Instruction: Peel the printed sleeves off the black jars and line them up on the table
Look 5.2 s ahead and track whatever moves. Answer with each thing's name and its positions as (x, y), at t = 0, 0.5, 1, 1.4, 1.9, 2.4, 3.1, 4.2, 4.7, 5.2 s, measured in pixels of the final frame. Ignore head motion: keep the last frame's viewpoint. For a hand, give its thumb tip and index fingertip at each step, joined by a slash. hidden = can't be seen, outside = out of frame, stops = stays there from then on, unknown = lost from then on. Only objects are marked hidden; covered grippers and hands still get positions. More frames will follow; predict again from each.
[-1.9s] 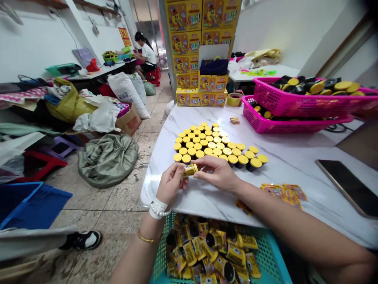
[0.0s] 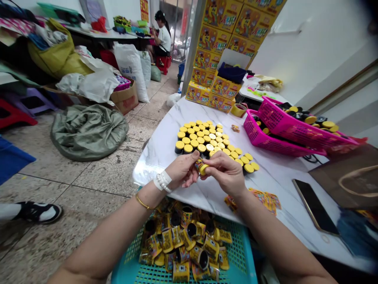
black jar with yellow lid and printed sleeve: (201, 167) (205, 168) (205, 166) (201, 161) (206, 178) hidden hidden hidden hidden hidden
yellow printed sleeve: (230, 204) (230, 204) (230, 204) (230, 204) (230, 204) (232, 200) (208, 171) (202, 169) (200, 171) (189, 177)
left hand: (201, 152)/(202, 168) (203, 156)/(203, 168) (204, 158)/(205, 159) (205, 158)/(201, 159) (211, 167)/(207, 172) (215, 171)/(211, 173) (210, 173)/(205, 165) (200, 171)/(198, 178) (197, 171)/(194, 173) (189, 177)/(186, 179)
right hand: (206, 170)/(206, 164) (208, 172)/(206, 163) (207, 171)/(210, 156) (202, 166)/(206, 160) (215, 185)/(213, 178) (234, 201)/(233, 198) (206, 169)/(214, 168) (207, 172)/(206, 155) (206, 172)/(204, 159) (195, 171)/(193, 180)

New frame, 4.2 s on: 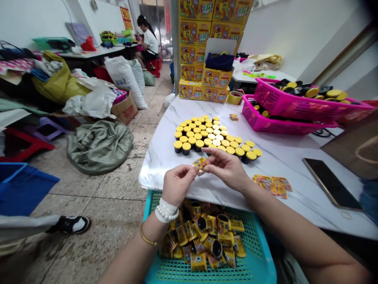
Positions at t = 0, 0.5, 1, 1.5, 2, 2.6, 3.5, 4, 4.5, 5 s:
yellow printed sleeve: (200, 165) (198, 167) (188, 174) (167, 173) (173, 160) (175, 161) (178, 163) (172, 165) (182, 164) (176, 161)
black jar with yellow lid: hidden hidden (197, 149) (185, 150) (187, 148) (184, 160) (186, 161) (178, 164) (183, 164) (178, 160)
left hand: (198, 167)/(198, 175) (194, 168)/(194, 170) (188, 174)/(186, 177) (165, 171)/(165, 173) (169, 159)/(167, 160) (172, 158)/(171, 160) (176, 162)/(175, 164) (181, 166)/(179, 160) (182, 162)/(183, 160) (181, 161)/(179, 154)
right hand: (205, 167)/(202, 151) (204, 168)/(202, 155) (193, 168)/(194, 177) (187, 155)/(185, 152) (189, 152)/(188, 143) (188, 162)/(188, 156) (186, 166)/(186, 156) (185, 170)/(180, 157) (187, 169)/(183, 162) (184, 162)/(184, 156)

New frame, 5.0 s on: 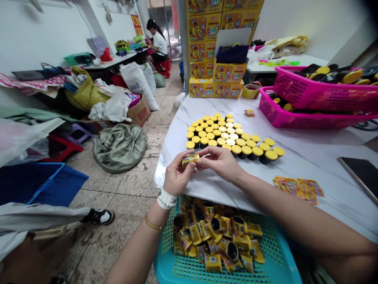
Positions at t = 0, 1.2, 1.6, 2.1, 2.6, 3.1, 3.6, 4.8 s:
yellow printed sleeve: (189, 161) (194, 165) (195, 169) (192, 170) (210, 199) hidden hidden hidden
black jar with yellow lid: (191, 160) (197, 166) (197, 170) (194, 171) (212, 201) hidden hidden hidden
yellow printed sleeve: hidden hidden hidden hidden (291, 184) (290, 181) (289, 181) (227, 184)
left hand: (194, 161)/(192, 153) (191, 159)/(195, 165) (191, 158)/(198, 170) (193, 157)/(199, 172) (215, 198)/(217, 194) (246, 210)/(243, 206) (244, 202)/(241, 203) (217, 184)/(216, 187)
right hand: (197, 161)/(197, 156) (200, 167)/(201, 161) (199, 171)/(196, 165) (199, 171)/(200, 169) (213, 226)/(208, 221) (289, 182)/(288, 186) (283, 179)/(279, 181) (228, 171)/(228, 185)

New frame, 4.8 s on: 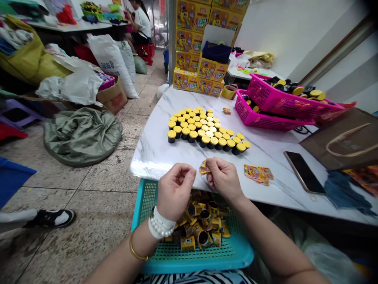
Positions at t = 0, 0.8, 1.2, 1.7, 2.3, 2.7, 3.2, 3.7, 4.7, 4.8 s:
yellow printed sleeve: (205, 168) (195, 176) (196, 177) (188, 175) (203, 170) (202, 154) (200, 155) (202, 156) (200, 164) (201, 162)
black jar with yellow lid: (239, 149) (239, 149) (239, 149) (239, 149) (240, 148) (241, 152) (215, 154) (213, 156) (204, 165) (204, 163)
left hand: (195, 170)/(194, 173) (191, 176)/(191, 176) (193, 182)/(196, 183) (192, 179)/(193, 179) (199, 170)/(198, 175) (200, 154)/(199, 154) (199, 153)/(198, 154) (197, 154)/(198, 155) (209, 163)/(207, 161) (205, 158)/(204, 162)
right hand: (206, 158)/(205, 172) (201, 172)/(203, 186) (200, 174)/(201, 187) (194, 175)/(193, 178) (237, 151)/(242, 145) (235, 153)/(237, 144) (217, 156)/(217, 148) (212, 162)/(216, 151) (207, 171)/(209, 158) (207, 170)/(209, 160)

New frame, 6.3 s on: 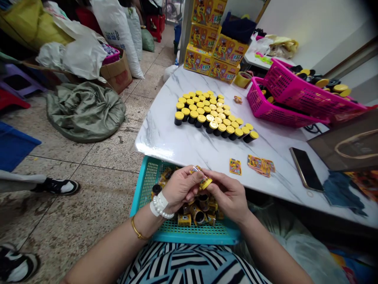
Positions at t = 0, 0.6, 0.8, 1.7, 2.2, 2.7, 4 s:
yellow printed sleeve: (200, 177) (203, 188) (208, 188) hidden hidden hidden hidden
black jar with yellow lid: (204, 181) (204, 192) (210, 193) hidden hidden hidden hidden
yellow printed sleeve: (235, 166) (235, 166) (235, 166) (236, 163) (232, 168) (216, 166) (189, 161)
left hand: (204, 172)/(204, 180) (205, 183)/(199, 198) (211, 184)/(207, 201) (215, 182)/(211, 181) (226, 167)/(220, 163) (209, 162)/(207, 162) (186, 154)/(185, 162)
right hand: (206, 189)/(203, 175) (212, 197)/(210, 191) (216, 197)/(214, 190) (239, 166)/(237, 167) (234, 164)/(233, 166) (220, 162)/(218, 168) (203, 155)/(203, 155)

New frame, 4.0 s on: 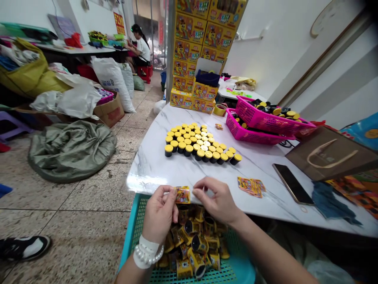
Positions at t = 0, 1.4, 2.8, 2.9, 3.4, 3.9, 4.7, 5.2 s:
yellow printed sleeve: (182, 195) (181, 161) (187, 164) (188, 163) (190, 163) (189, 166) (195, 170) (193, 171)
black jar with yellow lid: hidden (193, 158) (198, 162) (199, 162) (195, 163) (193, 167) (197, 170) (197, 174)
left hand: (178, 188)/(178, 195) (183, 159)/(179, 161) (184, 161)/(180, 163) (183, 159)/(180, 160) (200, 166)/(196, 165) (196, 166)/(195, 163) (194, 166)/(194, 172) (196, 165)/(193, 176)
right hand: (195, 186)/(195, 186) (197, 160)/(195, 152) (198, 166)/(201, 159) (199, 167)/(201, 159) (195, 171)/(195, 159) (196, 171)/(198, 165) (198, 164)/(198, 169) (199, 176)/(197, 169)

